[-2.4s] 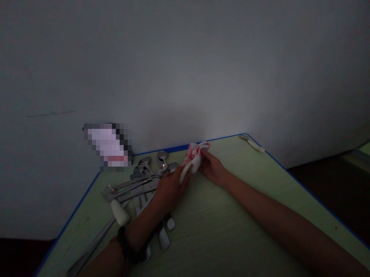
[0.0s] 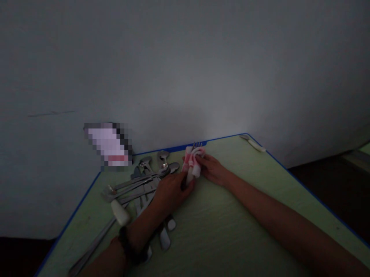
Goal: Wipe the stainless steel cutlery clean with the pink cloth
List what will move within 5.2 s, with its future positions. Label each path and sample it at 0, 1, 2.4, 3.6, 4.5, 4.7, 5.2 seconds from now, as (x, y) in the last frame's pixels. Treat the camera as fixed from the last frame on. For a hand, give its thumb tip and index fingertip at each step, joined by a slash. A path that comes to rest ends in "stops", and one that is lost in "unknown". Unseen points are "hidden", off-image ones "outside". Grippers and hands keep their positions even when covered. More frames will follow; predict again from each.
pink and white striped cloth: (194, 160) (195, 160) (195, 159) (195, 155) (197, 153) (201, 152) (197, 149)
white-handled fork: (193, 165) (189, 174) hidden (175, 163) (177, 151) (184, 158) (177, 150)
right hand: (196, 156)/(193, 156) (195, 157)/(192, 157) (195, 155)/(193, 157) (197, 150)/(196, 151) (201, 146)/(194, 147) (201, 146)/(194, 145) (201, 145)/(200, 146)

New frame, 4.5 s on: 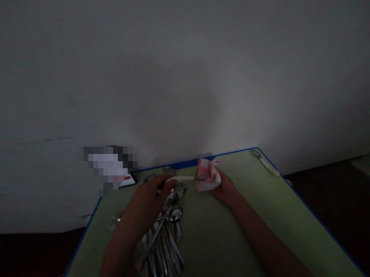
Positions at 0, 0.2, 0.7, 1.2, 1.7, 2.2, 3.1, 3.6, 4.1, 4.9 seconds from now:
white-handled fork: (187, 178) (195, 186) (188, 178) (194, 180) (190, 183) (192, 183) (197, 179) (196, 178) (197, 180) (200, 181)
left hand: (175, 182)/(176, 179) (186, 195)/(186, 190) (181, 187)/(181, 191) (190, 190)/(188, 197) (184, 191)/(184, 200) (185, 191)/(182, 205) (193, 188)/(186, 197) (196, 190)/(190, 197) (198, 196)/(191, 198) (196, 200)/(194, 196)
right hand: (211, 168)/(204, 166) (212, 168)/(204, 165) (212, 167)/(211, 168) (214, 165)/(210, 169) (209, 170)/(202, 172) (210, 170)/(202, 171) (211, 174)/(205, 171) (211, 175)/(212, 175) (213, 167)/(207, 176) (211, 170)/(207, 171)

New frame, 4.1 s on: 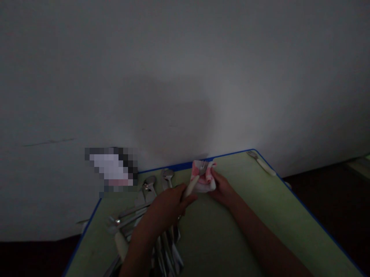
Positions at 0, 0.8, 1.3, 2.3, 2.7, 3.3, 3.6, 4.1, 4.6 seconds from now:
white-handled fork: (195, 181) (198, 181) (199, 177) (200, 178) (200, 185) (200, 188) (201, 188) (199, 189) (200, 191)
left hand: (196, 196)/(190, 198) (195, 201)/(192, 197) (196, 198)/(190, 204) (198, 194)/(191, 199) (199, 199)/(194, 204) (198, 200)/(194, 206) (198, 201)/(193, 206) (197, 201)/(191, 209) (199, 204)/(196, 203)
right hand: (210, 168)/(206, 176) (209, 171)/(205, 172) (205, 178)/(202, 179) (205, 178)/(203, 179) (211, 169)/(206, 171) stops

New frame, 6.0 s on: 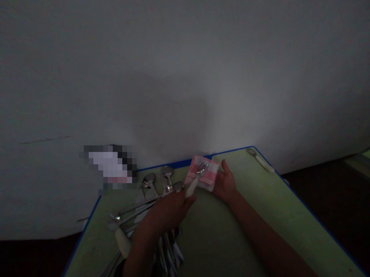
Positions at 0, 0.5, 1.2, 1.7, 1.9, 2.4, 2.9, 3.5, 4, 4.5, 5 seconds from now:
white-handled fork: (195, 182) (196, 189) (197, 188) (204, 191) (201, 185) (199, 178) (198, 171) (198, 177) (202, 184) (201, 185) (198, 183)
left hand: (194, 196)/(190, 201) (199, 206)/(195, 211) (201, 202)/(198, 204) (209, 206)/(204, 213) (203, 196)/(199, 198) (201, 185)/(201, 181) (195, 179)/(199, 179) (195, 197)/(206, 191) (197, 203)/(208, 199) (195, 204)/(204, 202) (192, 198)/(188, 195)
right hand: (218, 161)/(205, 163) (203, 172)/(200, 172) (202, 175)/(201, 175) (207, 168)/(206, 175) (210, 164)/(206, 170) (220, 160)/(205, 163) (214, 163)/(206, 164) (207, 169)/(203, 169) stops

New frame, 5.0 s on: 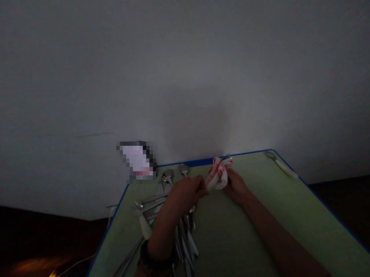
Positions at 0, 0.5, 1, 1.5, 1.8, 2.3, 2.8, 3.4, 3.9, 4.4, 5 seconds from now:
pink and white striped cloth: (219, 173) (218, 190) (207, 197) (208, 196) (208, 195) (207, 196) (217, 190) (220, 226) stops
white-handled fork: (213, 182) (209, 172) (199, 179) (197, 179) (199, 184) (193, 187) (184, 185) (219, 201) (267, 173) (266, 166) (269, 163)
left hand: (207, 195)/(203, 191) (200, 175)/(200, 171) (197, 168)/(200, 167) (193, 163)/(192, 160) (188, 158)/(196, 166) (175, 163)/(173, 174) (161, 163)/(160, 174) (186, 170)/(186, 183) (236, 181)/(236, 172) (243, 183)/(235, 171) (243, 180)/(237, 171)
right hand: (222, 169)/(218, 169) (214, 178)/(210, 177) (204, 188)/(203, 185) (205, 189)/(205, 183) (205, 191)/(205, 183) (207, 191)/(206, 181) (215, 184)/(214, 175) (223, 198)/(220, 179) (267, 175)/(262, 164) (267, 168)/(268, 165) (272, 165)/(274, 158)

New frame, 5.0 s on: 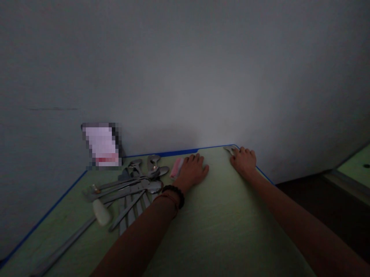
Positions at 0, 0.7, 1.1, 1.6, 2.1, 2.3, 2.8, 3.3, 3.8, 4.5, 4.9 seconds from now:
pink and white striped cloth: (177, 168) (177, 168) (174, 174) (179, 174) (182, 175) (182, 175) (182, 175) (182, 175) (182, 175) (182, 175) (186, 171)
white-handled fork: (230, 152) (235, 157) stops
white-handled spoon: (99, 208) (99, 208) (99, 208) (99, 208) (102, 212) (108, 212) (109, 212) (110, 210) (114, 205) (114, 196) (150, 194)
long steel spoon: (135, 180) (135, 180) (135, 180) (135, 180) (135, 180) (135, 180) (132, 182) (130, 177) (135, 171) (134, 184) (134, 184)
left hand: (209, 167)/(205, 160) (178, 156)/(180, 157) (149, 174)/(146, 177) (125, 197)/(132, 187) (112, 203)/(115, 190) (112, 202)/(121, 187) (111, 200)/(126, 182) (117, 190)/(122, 186) (124, 171)/(127, 166) (121, 170)/(119, 175) (156, 166)/(156, 169)
right hand: (234, 156)/(236, 151) (197, 161)/(196, 154) (184, 178)/(184, 166) (186, 173)/(185, 165) (187, 173)/(186, 166) (187, 173)/(186, 166) (187, 173)/(185, 166) (187, 174)/(186, 166) (187, 173)/(186, 166) (187, 173)/(185, 165) (193, 166)/(189, 162)

